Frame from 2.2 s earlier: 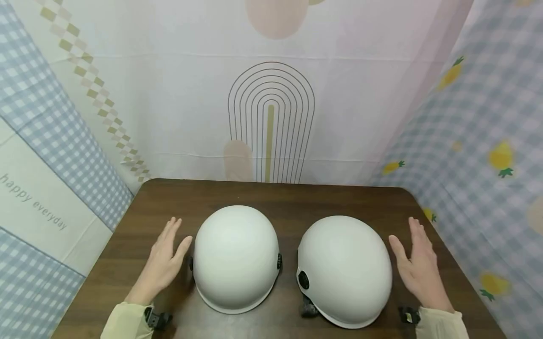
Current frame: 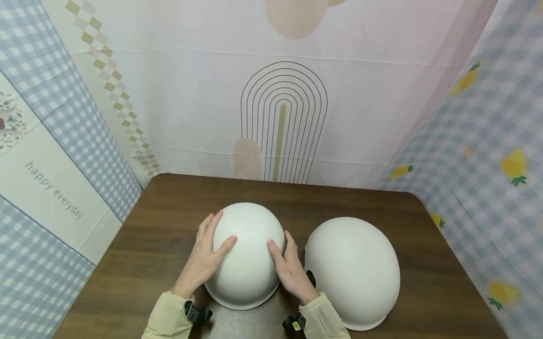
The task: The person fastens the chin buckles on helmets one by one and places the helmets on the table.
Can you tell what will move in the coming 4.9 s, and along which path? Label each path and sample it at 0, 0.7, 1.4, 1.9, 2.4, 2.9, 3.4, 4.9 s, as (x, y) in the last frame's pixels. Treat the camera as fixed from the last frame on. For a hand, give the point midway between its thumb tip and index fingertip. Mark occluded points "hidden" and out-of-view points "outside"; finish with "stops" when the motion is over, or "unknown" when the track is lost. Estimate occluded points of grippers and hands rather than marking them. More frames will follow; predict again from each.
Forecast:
left hand: (230, 223) (229, 224) (227, 223) (224, 222) (221, 222) (221, 222) (218, 221) (212, 221)

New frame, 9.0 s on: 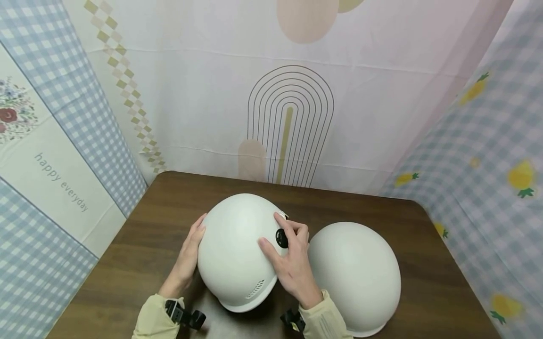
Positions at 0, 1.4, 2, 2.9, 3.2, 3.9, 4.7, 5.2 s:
right hand: (269, 226) (267, 223) (265, 222) (259, 221) (259, 221) (259, 221) (263, 220) (259, 218)

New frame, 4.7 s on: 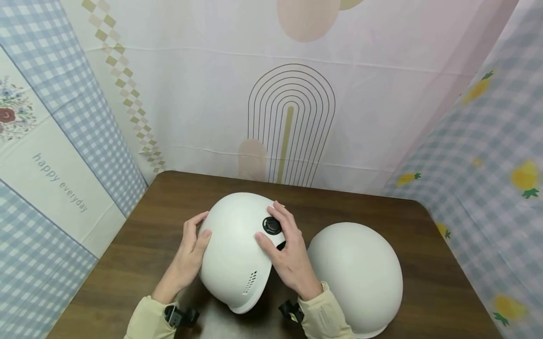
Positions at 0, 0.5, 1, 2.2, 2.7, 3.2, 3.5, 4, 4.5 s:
white helmet with chin strap: (243, 251) (243, 252) (244, 252) (243, 253) (258, 247) (265, 246) (264, 246) (253, 245) (253, 244)
left hand: (212, 222) (210, 226) (231, 215) (261, 231) (247, 228) (240, 229) (231, 229) (217, 230) (218, 232)
right hand: (264, 221) (260, 219) (258, 218) (266, 213) (254, 224) (247, 232) (249, 235) (259, 232) (262, 230)

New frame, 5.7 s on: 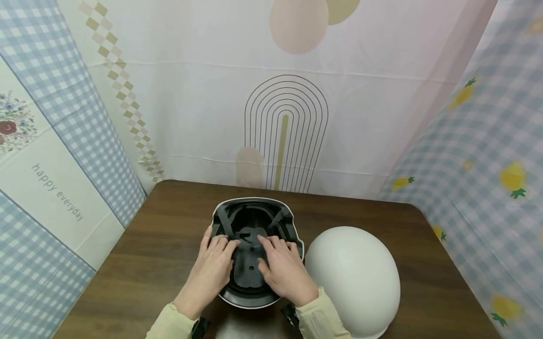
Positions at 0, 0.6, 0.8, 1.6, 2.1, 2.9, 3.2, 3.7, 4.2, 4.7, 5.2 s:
left hand: (237, 250) (235, 239) (232, 237) (240, 237) (234, 236) (225, 229) (228, 224) (233, 228) (237, 233) stops
right hand: (260, 247) (256, 253) (252, 255) (260, 242) (264, 250) (263, 245) (261, 236) (264, 234) (264, 235) (258, 238) (258, 239)

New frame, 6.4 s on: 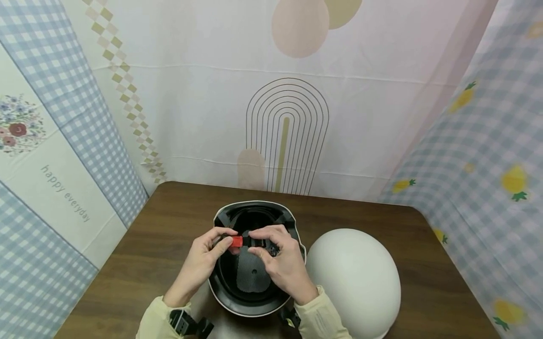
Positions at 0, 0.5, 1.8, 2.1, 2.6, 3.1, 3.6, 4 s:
white helmet with chin strap: (255, 258) (255, 256) (255, 249) (255, 249) (256, 250) (262, 244) stops
left hand: (237, 235) (237, 234) (241, 233) (242, 234) (244, 234) (253, 231) stops

